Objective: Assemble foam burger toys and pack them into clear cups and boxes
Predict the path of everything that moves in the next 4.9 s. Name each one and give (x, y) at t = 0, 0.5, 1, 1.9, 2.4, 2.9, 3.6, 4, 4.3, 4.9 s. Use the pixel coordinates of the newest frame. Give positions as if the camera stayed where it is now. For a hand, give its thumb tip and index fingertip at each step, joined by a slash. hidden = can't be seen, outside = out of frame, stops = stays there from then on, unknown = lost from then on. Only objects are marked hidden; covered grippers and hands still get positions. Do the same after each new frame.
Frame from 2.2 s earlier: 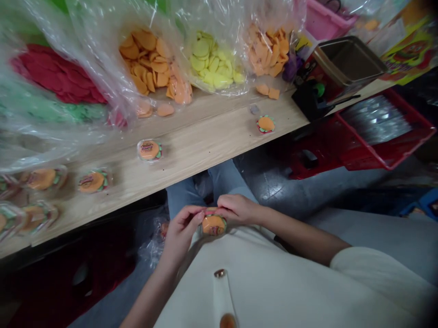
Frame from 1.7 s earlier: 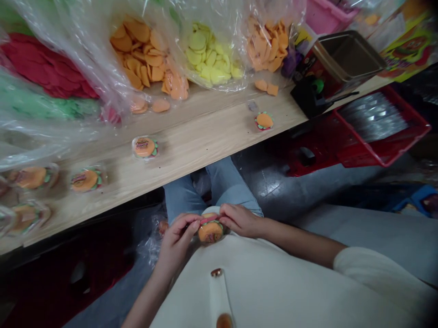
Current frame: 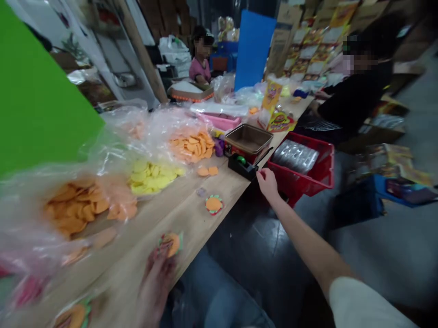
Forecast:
foam burger in clear cup: (170, 244) (170, 239) (167, 246) (108, 312) (112, 317) (111, 287) (131, 263) stops
foam burger toy: (214, 204) (214, 204) (214, 204) (214, 204) (214, 204) (214, 204) (177, 240) (178, 247) (176, 248) outside
clear plastic cup lid: (202, 192) (202, 192) (202, 192) (202, 192) (202, 192) (202, 192) (170, 215) (170, 252) (167, 253) hidden
left hand: (169, 251)/(166, 245) (168, 248)/(166, 241) (161, 253)/(163, 244) outside/(81, 323) outside (78, 311)/(61, 304) (154, 273)/(159, 268) (158, 268)/(160, 274) (155, 263)/(158, 271) outside
right hand: (253, 177)/(254, 179) (259, 164)/(259, 167) (213, 232)/(210, 229) (137, 317)/(137, 321) outside (211, 187)/(214, 191) (177, 222)/(174, 207) (193, 262)/(174, 265) (190, 268)/(171, 261) outside

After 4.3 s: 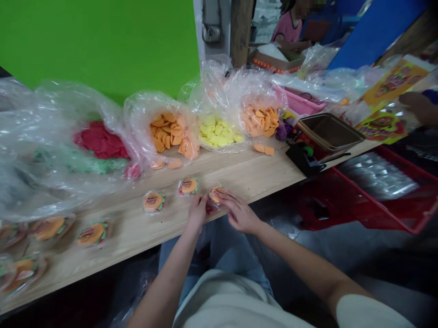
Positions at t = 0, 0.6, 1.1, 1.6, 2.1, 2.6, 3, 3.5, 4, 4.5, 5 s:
foam burger toy: (218, 195) (210, 297) (206, 319) (203, 279) (202, 259) (198, 244) (196, 239) (197, 232) (199, 222) (202, 244) (205, 319)
left hand: (209, 194)/(208, 201) (194, 283)/(193, 293) (188, 320)/(189, 310) (200, 286)/(199, 265) (198, 266)/(195, 244) (193, 247)/(188, 231) (191, 243)/(186, 229) (190, 237)/(186, 227) (183, 248)/(183, 246) (178, 252)/(177, 254) (182, 319)/(187, 316)
right hand: (232, 212)/(222, 199) (217, 275)/(225, 280) (215, 299)/(222, 301) (213, 275)/(215, 280) (212, 249)/(214, 254) (207, 233)/(210, 239) (207, 237)/(208, 244) (211, 237)/(210, 245) (213, 233)/(212, 240) (216, 239)/(216, 243) (218, 312)/(223, 315)

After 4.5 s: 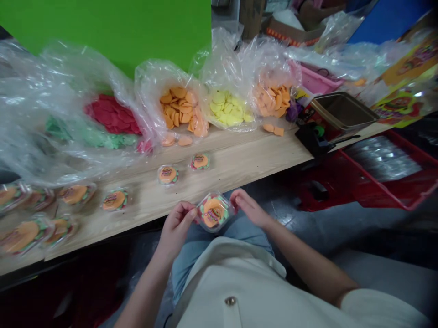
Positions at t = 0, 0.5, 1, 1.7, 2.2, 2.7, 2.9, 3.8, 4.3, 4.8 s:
foam burger toy: (214, 211) (218, 267) (224, 275) (212, 204) (237, 169) (233, 169) (233, 167) (221, 169) (220, 169) (215, 165)
left hand: (197, 210)/(196, 213) (204, 261)/(207, 259) (218, 270)/(224, 264) (202, 200)/(202, 202) (254, 164)/(247, 160) (254, 163)/(247, 160) (253, 162)/(246, 160) (228, 166)/(223, 159) (228, 168)/(219, 159) (221, 164)/(215, 158)
right hand: (231, 202)/(230, 206) (233, 258)/(237, 261) (232, 273)/(238, 273) (228, 202)/(227, 209) (343, 138)/(338, 140) (337, 141)/(334, 144) (335, 145)/(335, 150) (240, 179)/(245, 163) (238, 179)/(245, 175) (246, 183)/(246, 185)

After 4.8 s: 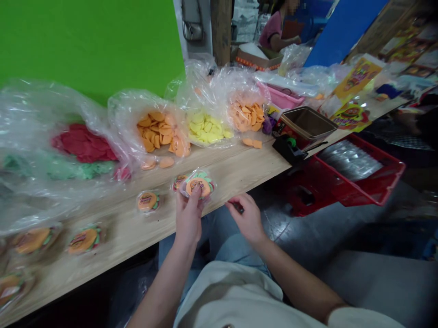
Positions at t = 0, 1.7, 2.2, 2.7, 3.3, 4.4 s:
foam burger in clear cup: (179, 182) (179, 182) (179, 182) (179, 182) (179, 182) (169, 185)
foam burger toy: (198, 186) hidden (202, 169) (235, 167) (237, 141) (243, 153)
cardboard display box with lid: hidden hidden hidden (107, 149) (234, 164) (239, 163)

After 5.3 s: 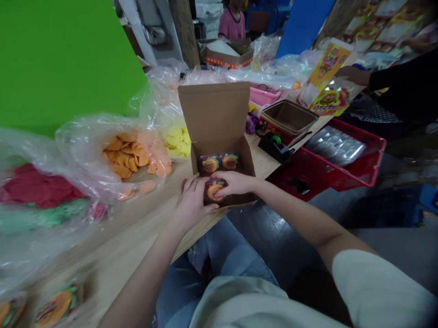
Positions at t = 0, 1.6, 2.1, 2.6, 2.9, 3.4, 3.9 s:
foam burger in clear cup: (216, 190) (212, 201) stops
foam burger in clear cup: (58, 307) (226, 166) (233, 178) (232, 178) (232, 179) (231, 163) (230, 168)
foam burger in clear cup: (7, 312) hidden (208, 164) (212, 166) stops
right hand: (215, 196)/(208, 180) (231, 171)/(224, 161) (233, 172)/(228, 160) (211, 178)/(207, 162) (228, 181)/(221, 168) (233, 165)/(228, 146) (233, 174)/(238, 163)

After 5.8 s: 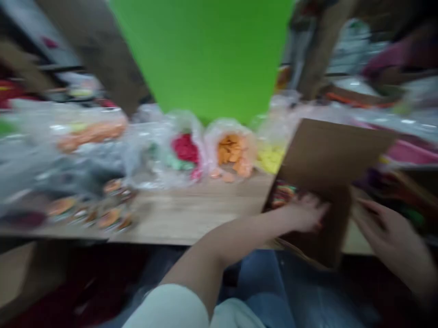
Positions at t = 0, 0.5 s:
foam burger in clear cup: (114, 187) (104, 187)
left hand: (320, 225)/(324, 208) (121, 189)/(107, 176)

